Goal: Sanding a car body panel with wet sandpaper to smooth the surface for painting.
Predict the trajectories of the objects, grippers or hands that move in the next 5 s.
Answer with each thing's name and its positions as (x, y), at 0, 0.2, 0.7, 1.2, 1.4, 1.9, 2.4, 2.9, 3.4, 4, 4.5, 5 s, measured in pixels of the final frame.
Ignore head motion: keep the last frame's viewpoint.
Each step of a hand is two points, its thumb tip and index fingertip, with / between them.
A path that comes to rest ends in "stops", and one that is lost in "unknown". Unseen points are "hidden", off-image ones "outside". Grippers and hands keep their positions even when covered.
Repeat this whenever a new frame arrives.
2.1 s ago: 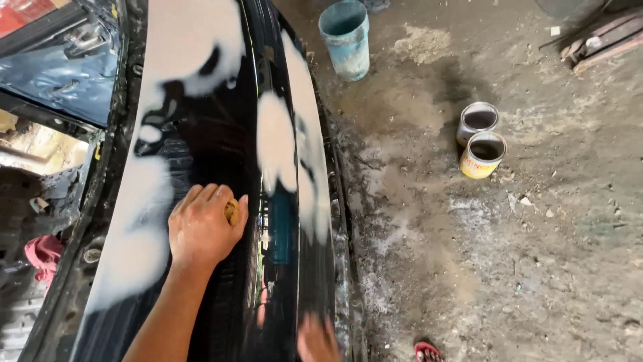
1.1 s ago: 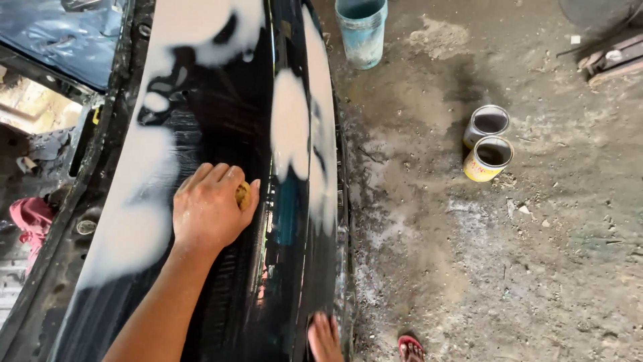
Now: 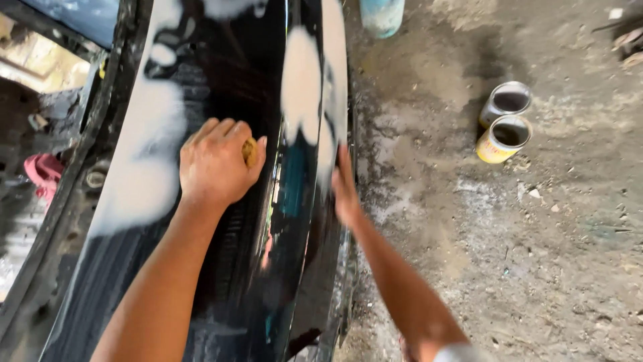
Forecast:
black sandpaper block: hidden hidden hidden (342, 211) (345, 201) (340, 248) (334, 238) (344, 185) (343, 180) (343, 195) (339, 230) (343, 194)
right hand: (334, 181)/(343, 157) (324, 258)/(338, 221) (330, 258)/(345, 229) (337, 220)/(346, 199) (339, 211)/(349, 191) (336, 241)/(347, 217) (329, 248)/(340, 215) (336, 203)/(346, 174) (336, 201)/(347, 176) (336, 208)/(348, 183) (336, 228)/(346, 201) (335, 212)/(347, 187)

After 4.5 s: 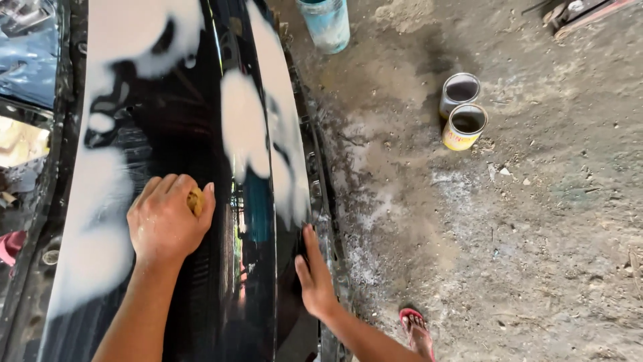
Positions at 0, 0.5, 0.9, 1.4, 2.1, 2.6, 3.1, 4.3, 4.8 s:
yellow sponge: (195, 202) (195, 197) (195, 202) (196, 196) (200, 196) (217, 214) (220, 333) (155, 231) (147, 244)
black sandpaper block: (303, 248) (302, 213) (301, 262) (304, 314) hidden hidden hidden hidden hidden
left hand: (208, 182)/(189, 199) (206, 184)/(189, 200) (207, 183)/(190, 199) (208, 180)/(193, 197) (205, 178)/(192, 199) (223, 200)/(203, 212) (222, 327)/(194, 332) (164, 213)/(155, 219) (158, 221)/(153, 231)
right hand: (299, 248)/(308, 219) (296, 232)/(307, 204) (297, 262)/(307, 229) (296, 312)/(306, 269) (304, 230)/(309, 204) (305, 254)/(310, 222) (273, 271)/(280, 227) (290, 286)/(295, 242) (310, 236)/(308, 220)

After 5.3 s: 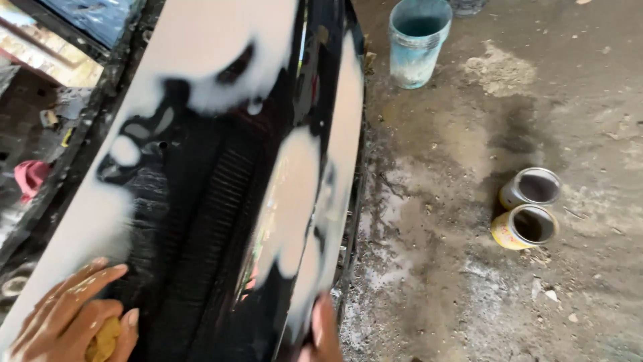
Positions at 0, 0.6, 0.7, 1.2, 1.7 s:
yellow sponge: (102, 341) (112, 328) stops
black sandpaper block: hidden hidden (361, 111) (363, 132) hidden
left hand: (134, 307)/(121, 314) (144, 301)/(131, 304) (146, 298)/(132, 302) (143, 293)/(133, 302) (141, 293)/(134, 303)
right hand: (312, 314)/(321, 286) (336, 193)/(353, 177) (356, 132)/(366, 113) (359, 145)/(369, 136) (360, 159)/(364, 158)

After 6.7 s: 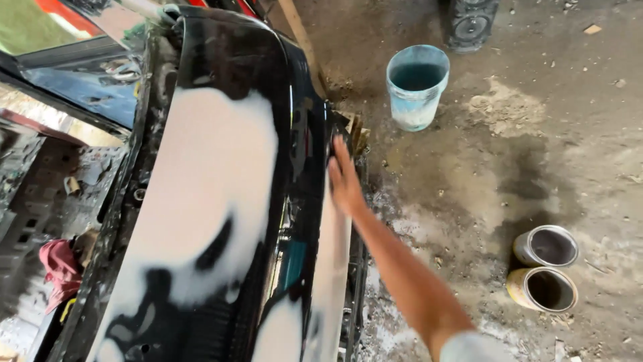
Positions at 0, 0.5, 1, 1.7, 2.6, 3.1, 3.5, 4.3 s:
black sandpaper block: (335, 147) (342, 188) (348, 200) (347, 294) (345, 309) hidden hidden outside
right hand: (330, 161)/(336, 138) (332, 210)/(340, 186) (340, 219)/(348, 196) (342, 312)/(352, 277) (342, 331)/(352, 292) (335, 291)/(347, 251) (336, 208)/(343, 181) outside

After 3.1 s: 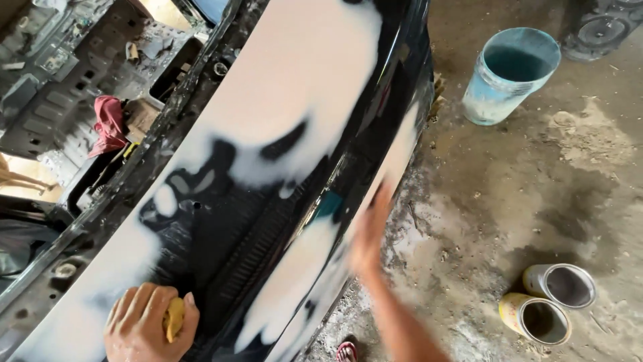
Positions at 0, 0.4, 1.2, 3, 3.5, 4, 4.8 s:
yellow sponge: (174, 318) (177, 318) (181, 309) hidden hidden (182, 297) (182, 331)
right hand: (366, 212)/(385, 187) (398, 139)/(414, 117) outside (367, 215)/(387, 194) (384, 159)/(400, 138) (393, 150)/(409, 121) outside

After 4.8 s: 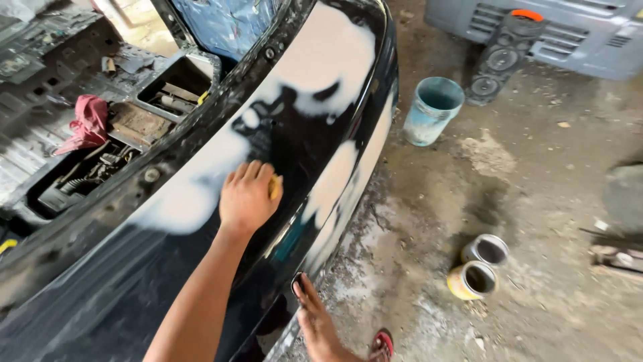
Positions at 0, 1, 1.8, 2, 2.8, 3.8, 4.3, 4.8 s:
yellow sponge: (274, 187) outside (161, 300) stops
black sandpaper block: (299, 288) outside (238, 357) (235, 357) outside outside outside outside
left hand: (278, 179)/(268, 179) outside (175, 296)/(165, 295) (173, 295)/(164, 294) (174, 291)/(164, 292) (177, 288)/(167, 289) stops
right hand: (298, 311)/(294, 285) outside (242, 341)/(246, 337) (242, 344)/(248, 335) (229, 341)/(234, 346) outside outside (229, 352)/outside

